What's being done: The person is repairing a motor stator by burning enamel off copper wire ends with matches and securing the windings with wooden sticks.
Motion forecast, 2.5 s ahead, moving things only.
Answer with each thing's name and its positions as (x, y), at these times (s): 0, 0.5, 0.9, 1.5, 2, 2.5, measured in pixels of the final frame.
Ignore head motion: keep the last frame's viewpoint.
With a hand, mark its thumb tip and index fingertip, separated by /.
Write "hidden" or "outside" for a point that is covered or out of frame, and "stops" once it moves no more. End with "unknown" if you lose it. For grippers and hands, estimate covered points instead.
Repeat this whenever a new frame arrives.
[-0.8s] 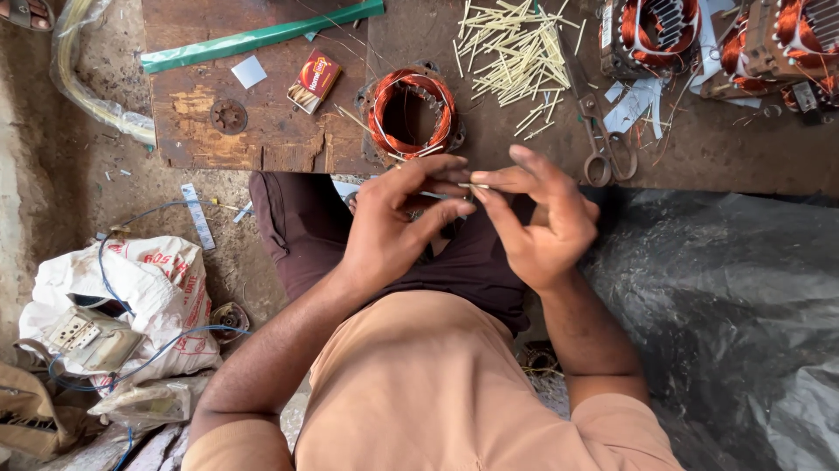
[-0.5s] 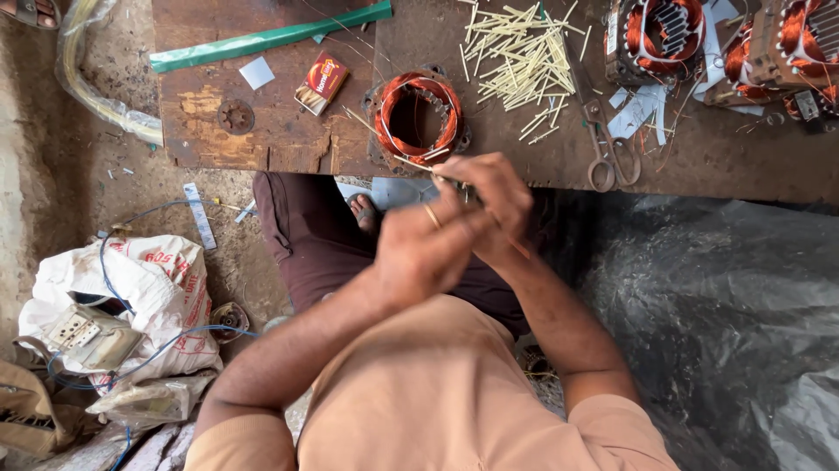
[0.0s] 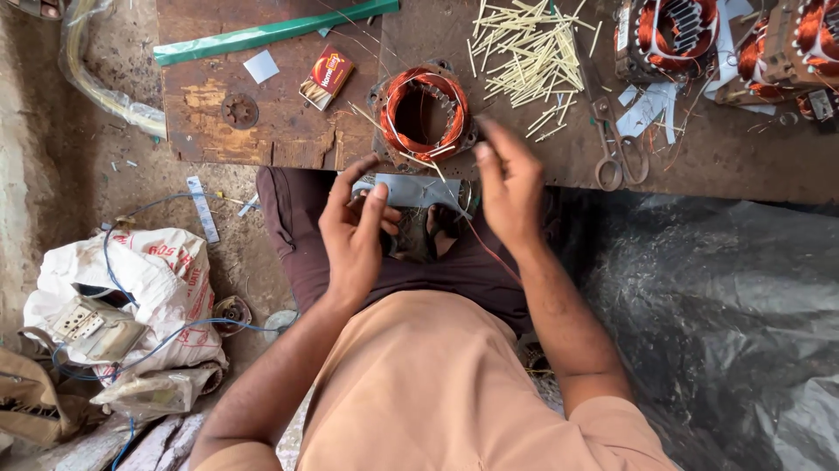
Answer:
thin copper lead wire: (469, 225) (435, 249) (495, 202) (513, 193) (473, 173) (507, 169)
left hand: (382, 188)/(380, 166) (418, 201)/(425, 178) (448, 187)/(451, 171) (455, 176)/(468, 161) (467, 173)/(481, 121) (458, 170)/(467, 155)
right hand: (482, 147)/(482, 118) (473, 100)/(466, 113) (541, 185)/(539, 189) (564, 202)/(561, 204) (485, 184)/(490, 178) (558, 163)/(561, 163)

